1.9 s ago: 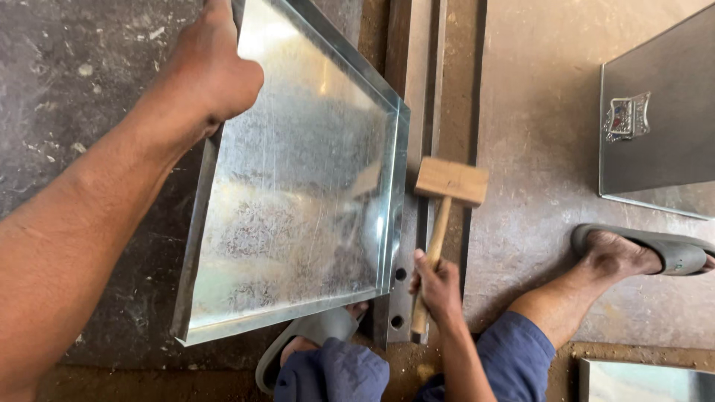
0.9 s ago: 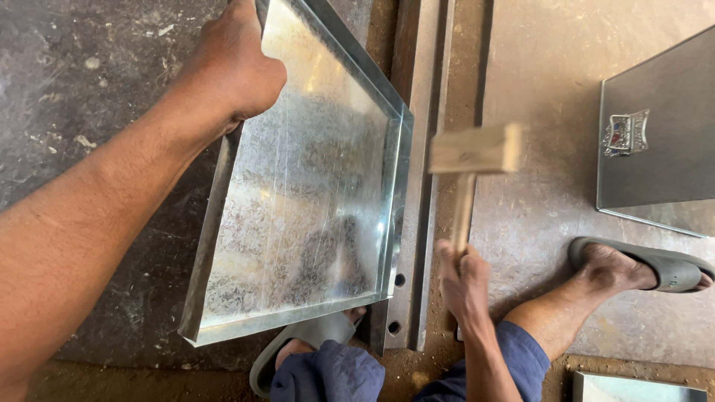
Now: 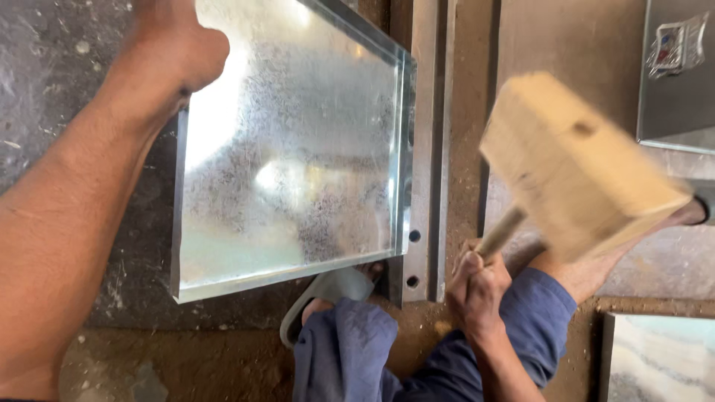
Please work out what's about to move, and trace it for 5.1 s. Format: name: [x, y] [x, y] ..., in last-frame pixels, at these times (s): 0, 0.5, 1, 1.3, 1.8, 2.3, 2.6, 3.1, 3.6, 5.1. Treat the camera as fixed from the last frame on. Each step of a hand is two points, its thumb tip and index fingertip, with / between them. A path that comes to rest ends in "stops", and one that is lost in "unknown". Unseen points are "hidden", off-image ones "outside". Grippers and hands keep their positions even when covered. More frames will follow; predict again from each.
square galvanized metal tray: [296, 151] [294, 154] [291, 143] [291, 142] [289, 149] [290, 148] [292, 149] [292, 149] [310, 150] [285, 128]
wooden mallet: [553, 184] [501, 194] [614, 165] [598, 106] [449, 98] [488, 87] [453, 91] [454, 88] [453, 138] [435, 236]
left hand: [205, 36]/[197, 3] [203, 37]/outside [208, 62]/[178, 27] [211, 71]/[183, 35] [211, 69]/[190, 31] [211, 73]/[190, 41] [209, 74]/[192, 41] [210, 76]/[197, 45] [219, 124]/[192, 83] [207, 175]/[198, 153]
right hand: [471, 241]/[461, 251] [472, 281]/[462, 302] [481, 234]/[462, 244] [479, 193]/[465, 209] [451, 179]/[445, 211] [457, 166]/[445, 197] [455, 161]/[443, 194] [458, 158]/[451, 189] [407, 204]/[420, 221] [440, 318]/[433, 332]

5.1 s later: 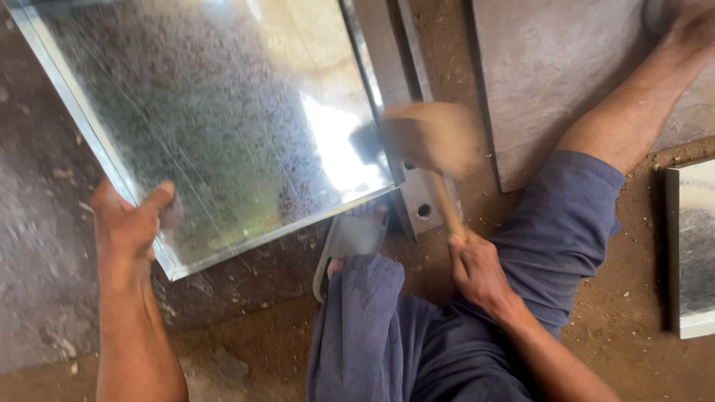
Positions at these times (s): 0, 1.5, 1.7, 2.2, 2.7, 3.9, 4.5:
square galvanized metal tray: [223, 100] [230, 110] [230, 109] [231, 117] [238, 124] [255, 112] [271, 111]
wooden mallet: [433, 156] [451, 135] [420, 125] [477, 56] outside outside [431, 54]
left hand: [166, 185]/[149, 165] [170, 180]/[152, 162] [168, 181]/[149, 162] [170, 181]/[151, 164] [170, 179]/[142, 156] [180, 164]/[143, 145] [228, 129]/[208, 112]
right hand: [460, 241]/[457, 256] [463, 224]/[457, 246] [452, 210]/[452, 231] [451, 160]/[445, 192] [431, 110]/[431, 147] [428, 68]/[433, 108] [343, 126]/[356, 143]

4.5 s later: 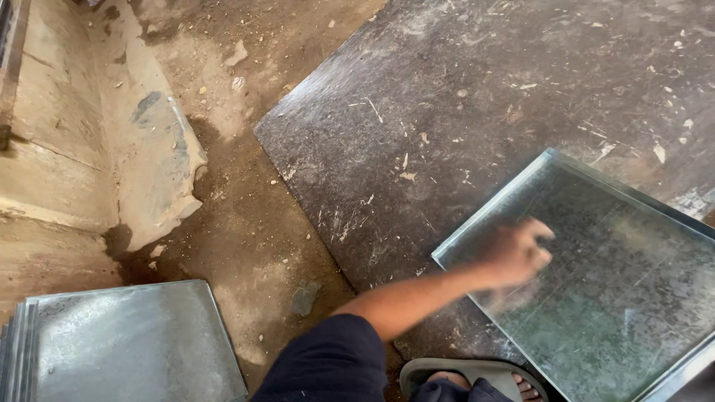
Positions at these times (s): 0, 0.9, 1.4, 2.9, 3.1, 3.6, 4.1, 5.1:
square galvanized metal tray: [592, 285] [589, 274] [586, 280] [569, 274] [590, 288] [568, 285] [570, 285] [580, 290]
left hand: [551, 253]/[553, 232] [687, 384]/[699, 382] [685, 377]/[688, 373] [706, 359]/[714, 311] outside [691, 386]/[709, 335] [691, 384]/[706, 333] [714, 392]/outside
right hand: [599, 350]/[585, 368] outside outside [636, 329]/[615, 352] outside outside outside outside

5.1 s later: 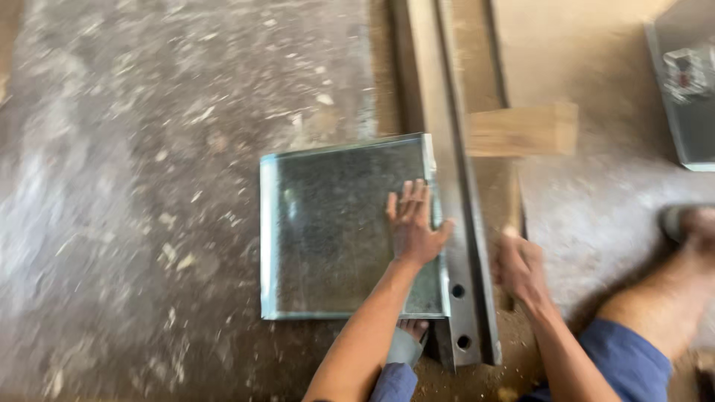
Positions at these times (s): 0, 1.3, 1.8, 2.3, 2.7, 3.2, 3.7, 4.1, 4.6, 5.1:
square galvanized metal tray: [353, 230] [364, 230] [370, 226] [347, 222] stops
wooden mallet: [517, 154] hidden [548, 260] [508, 303] [559, 310] [505, 276] [628, 245] [560, 217] [563, 177] [487, 170]
left hand: [450, 218]/[426, 184] [428, 205]/[420, 170] [423, 205]/[413, 173] [420, 209]/[414, 183] [421, 210]/[416, 186] [422, 213]/[416, 186] stops

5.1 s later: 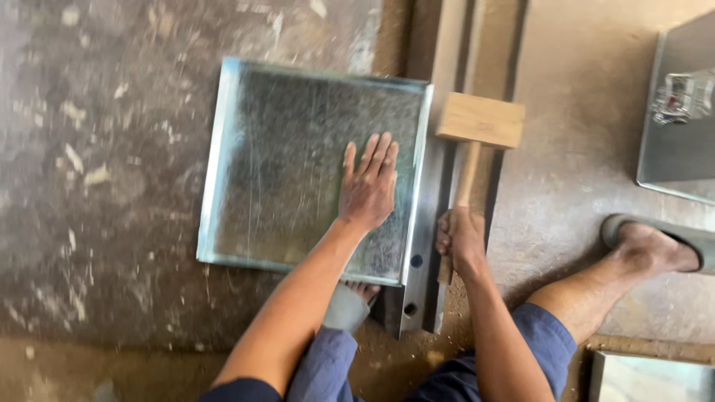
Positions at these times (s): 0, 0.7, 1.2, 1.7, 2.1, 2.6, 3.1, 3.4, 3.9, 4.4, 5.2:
square galvanized metal tray: [314, 171] [295, 174] [407, 165] [370, 144] [377, 148] [339, 165] [365, 153] [322, 157] [278, 162] [269, 167] [290, 145]
wooden mallet: [475, 143] [505, 229] [531, 246] [506, 231] [506, 231] [506, 231] [506, 231] [506, 231] [505, 231] [453, 280] [454, 228]
left hand: [392, 174]/[393, 143] [410, 191]/[396, 150] [424, 255]/[460, 223] [345, 261]/[354, 234] [311, 229]/[318, 228] [316, 271]/[319, 258] [386, 284]/[391, 270] [406, 265]/[402, 250] [393, 261]/[390, 270] [393, 266]/[391, 269] [395, 259]/[395, 257]
right hand: [468, 205]/[458, 216] [473, 288]/[480, 291] [482, 329]/[484, 336] [494, 277]/[482, 279] [441, 196]/[447, 223] [430, 233]/[429, 255] [414, 206]/[419, 231] [417, 207]/[418, 227] [471, 271]/[472, 281] [439, 342]/[425, 360] [449, 308]/[438, 322]

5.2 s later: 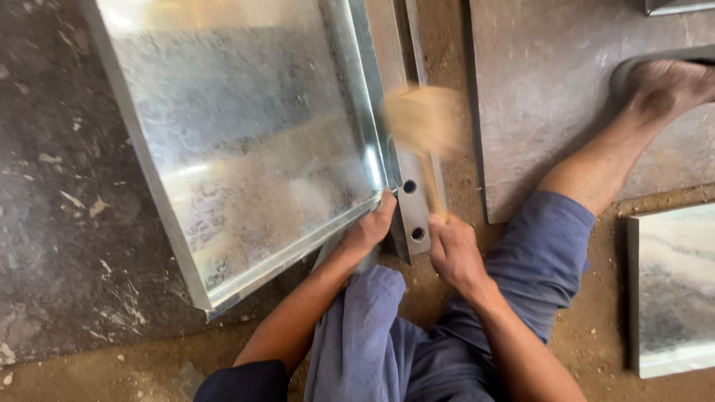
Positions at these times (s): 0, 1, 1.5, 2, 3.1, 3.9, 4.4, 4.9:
square galvanized metal tray: [246, 117] [238, 127] [256, 116] [274, 96] [268, 110] [280, 108] [283, 101] [274, 110]
wooden mallet: [426, 143] [471, 189] [434, 148] [431, 107] [453, 73] [455, 5] outside [421, 114]
left hand: [390, 192]/[389, 190] [386, 194]/[387, 193] [389, 203]/[389, 198] [161, 139]/[208, 98] outside outside outside outside
right hand: [442, 223]/[439, 239] [456, 253]/[453, 275] [439, 211]/[441, 242] [393, 175]/[398, 189] [427, 157]/[433, 172] [449, 112]/[444, 138] [444, 97]/[440, 128] [453, 182]/[454, 209]

